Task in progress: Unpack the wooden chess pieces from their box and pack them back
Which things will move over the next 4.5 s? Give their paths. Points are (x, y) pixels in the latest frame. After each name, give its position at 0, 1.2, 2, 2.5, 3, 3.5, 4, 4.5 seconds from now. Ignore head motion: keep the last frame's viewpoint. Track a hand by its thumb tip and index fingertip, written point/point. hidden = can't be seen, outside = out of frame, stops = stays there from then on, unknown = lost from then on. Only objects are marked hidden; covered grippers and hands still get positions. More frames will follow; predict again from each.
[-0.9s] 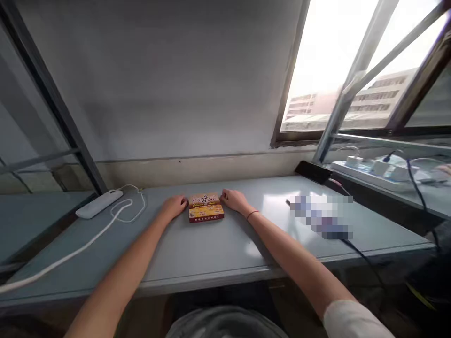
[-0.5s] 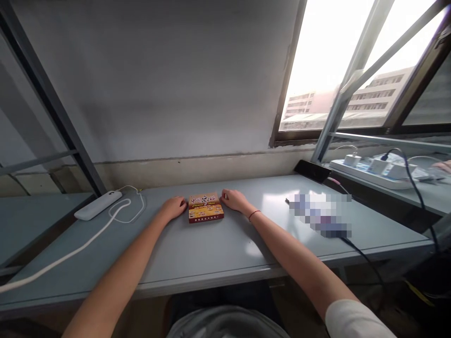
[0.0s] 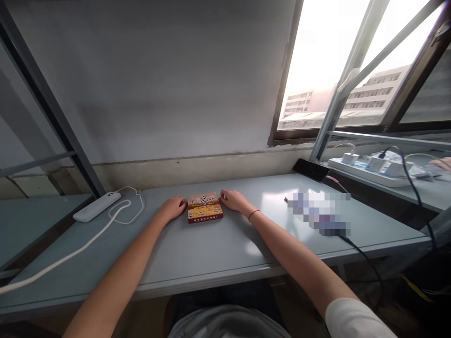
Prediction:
red and yellow box lid: (204, 207) (205, 206) (190, 193) (172, 209) (159, 214) stops
round wooden chess piece: hidden hidden hidden hidden hidden (189, 199) (192, 190) (219, 187)
left hand: (184, 203)/(183, 207) (189, 197)/(190, 199) (194, 198)/(198, 187) (168, 194)/(161, 199) (185, 201)/(186, 208) (190, 197)/(188, 199) (194, 194)/(194, 192) (198, 192)/(197, 193)
right hand: (222, 198)/(222, 199) (218, 194)/(220, 201) (216, 188)/(214, 192) (218, 196)/(217, 199) (214, 202)/(213, 206) (215, 202)/(214, 206) (216, 195)/(214, 189) (217, 187)/(219, 186)

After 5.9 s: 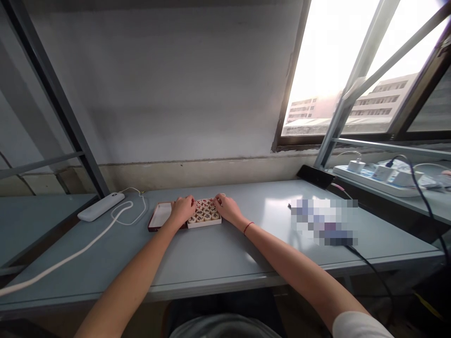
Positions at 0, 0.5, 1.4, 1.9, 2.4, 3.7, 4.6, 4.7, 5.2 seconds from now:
round wooden chess piece: (194, 201) (204, 193) (223, 193) (223, 192) (222, 191) hidden (220, 193) stops
round wooden chess piece: hidden hidden (196, 197) (194, 199) (194, 200) (217, 189) (225, 195) hidden hidden
left hand: (194, 202)/(194, 204) (201, 193)/(202, 192) (197, 196)/(199, 197) (195, 199)/(196, 201) (194, 201)/(195, 203) (203, 194)/(204, 196) (195, 202)/(195, 210) (196, 202)/(195, 210) (197, 196)/(197, 198)
right hand: (216, 199)/(215, 202) (210, 201)/(206, 191) (224, 196)/(222, 194) (223, 195)/(222, 193) (222, 196)/(222, 192) (217, 191)/(215, 187) (225, 195)/(221, 192) (218, 197)/(215, 195) (210, 199)/(208, 193)

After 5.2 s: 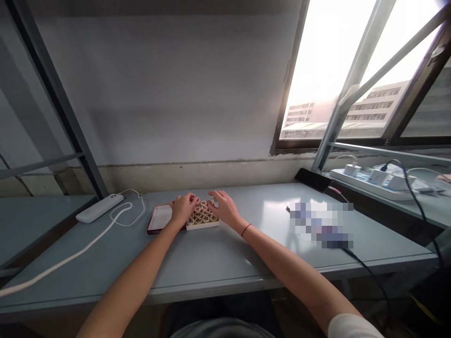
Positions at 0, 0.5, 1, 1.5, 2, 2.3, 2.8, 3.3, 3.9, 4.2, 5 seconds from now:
round wooden chess piece: (197, 199) (220, 190) (225, 195) (225, 194) hidden hidden hidden hidden (226, 195) stops
round wooden chess piece: hidden hidden hidden hidden hidden hidden (203, 199) (207, 197) (232, 197) (231, 197) hidden
left hand: (197, 198)/(196, 200) (201, 196)/(202, 195) (201, 200)/(203, 200) (201, 201)/(203, 202) (200, 200)/(198, 209) (204, 204)/(206, 201) (202, 200)/(206, 200) (204, 197)/(203, 196) (198, 202)/(199, 208) (201, 204)/(206, 204) (206, 201)/(205, 207)
right hand: (210, 201)/(207, 195) (222, 194)/(221, 192) (228, 198)/(228, 197) (227, 197)/(226, 195) (213, 200)/(213, 197) (211, 202)/(211, 198) (211, 202)/(210, 195) (213, 197)/(209, 194) (234, 196)/(233, 196) (233, 196)/(232, 193) (226, 197)/(225, 193)

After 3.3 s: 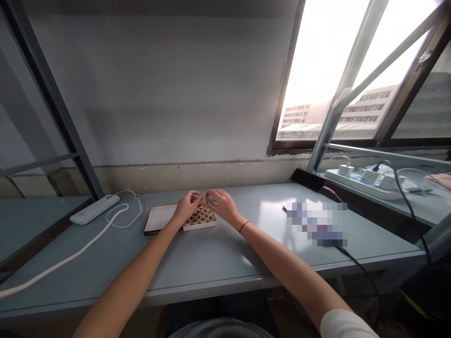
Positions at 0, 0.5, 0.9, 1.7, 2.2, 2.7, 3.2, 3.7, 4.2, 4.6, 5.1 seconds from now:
round wooden chess piece: (204, 197) (229, 197) (228, 197) hidden hidden hidden (228, 198) stops
round wooden chess piece: hidden hidden hidden hidden (194, 201) (204, 197) (235, 191) (229, 195) stops
left hand: (201, 197)/(200, 196) (195, 203)/(196, 209) (198, 204)/(203, 205) (204, 201)/(202, 207) (199, 201)/(195, 207) (205, 197)/(205, 196) (195, 196)/(194, 195) (196, 198)/(196, 199) (192, 201)/(193, 202) (200, 203)/(204, 199) (210, 206)/(213, 205)
right hand: (210, 198)/(206, 194) (231, 196)/(230, 196) (230, 197)/(230, 193) (223, 197)/(222, 194) (222, 200)/(220, 197) (205, 205)/(203, 199) (235, 194)/(234, 191) (231, 198)/(228, 195) (231, 195)/(230, 193) (216, 201)/(212, 197) (216, 203)/(210, 200)

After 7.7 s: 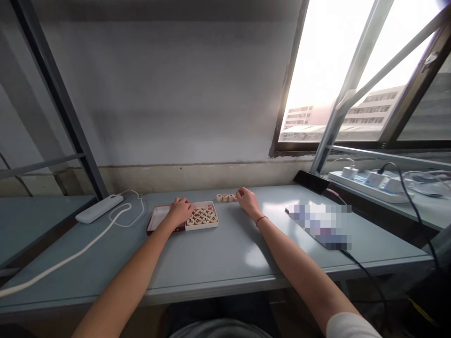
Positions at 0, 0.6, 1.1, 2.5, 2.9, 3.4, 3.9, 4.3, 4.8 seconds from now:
round wooden chess piece: hidden hidden (209, 204) (208, 196) (224, 190) (239, 193) (238, 195) stops
left hand: (193, 205)/(192, 212) (211, 208)/(215, 209) (210, 208)/(213, 211) (205, 197)/(211, 199) (200, 202)/(205, 201) (196, 202)/(199, 204) (196, 205)/(199, 206) (196, 204)/(198, 206) (191, 208)/(190, 215)
right hand: (238, 193)/(236, 195) (216, 201)/(211, 205) (215, 205)/(209, 203) (212, 199)/(208, 196) (226, 190)/(223, 188) (241, 192)/(239, 193) (240, 192)/(239, 195) (237, 199)/(235, 193) (227, 195)/(226, 188)

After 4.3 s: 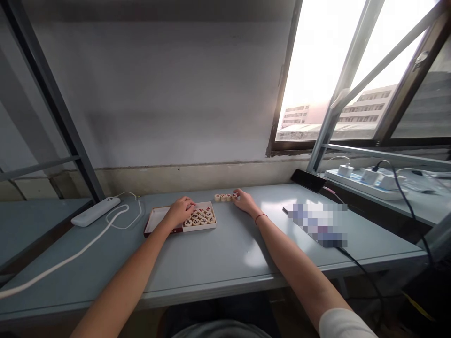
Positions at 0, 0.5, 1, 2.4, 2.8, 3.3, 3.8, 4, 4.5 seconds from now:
round wooden chess piece: hidden hidden hidden (192, 196) (206, 202) (221, 203) stops
left hand: (193, 205)/(196, 207) (188, 209)/(188, 216) (191, 210)/(190, 215) (196, 200)/(197, 193) (208, 209)/(206, 203) (205, 209)/(205, 201) (203, 209)/(205, 202) (203, 210)/(205, 203) (200, 208)/(203, 202)
right hand: (235, 199)/(233, 193) (225, 195)/(224, 188) (205, 205)/(210, 212) (222, 203)/(226, 211) (208, 202)/(216, 211) (221, 198)/(227, 208) (217, 208)/(226, 213) (220, 207)/(225, 213) (221, 205)/(222, 206)

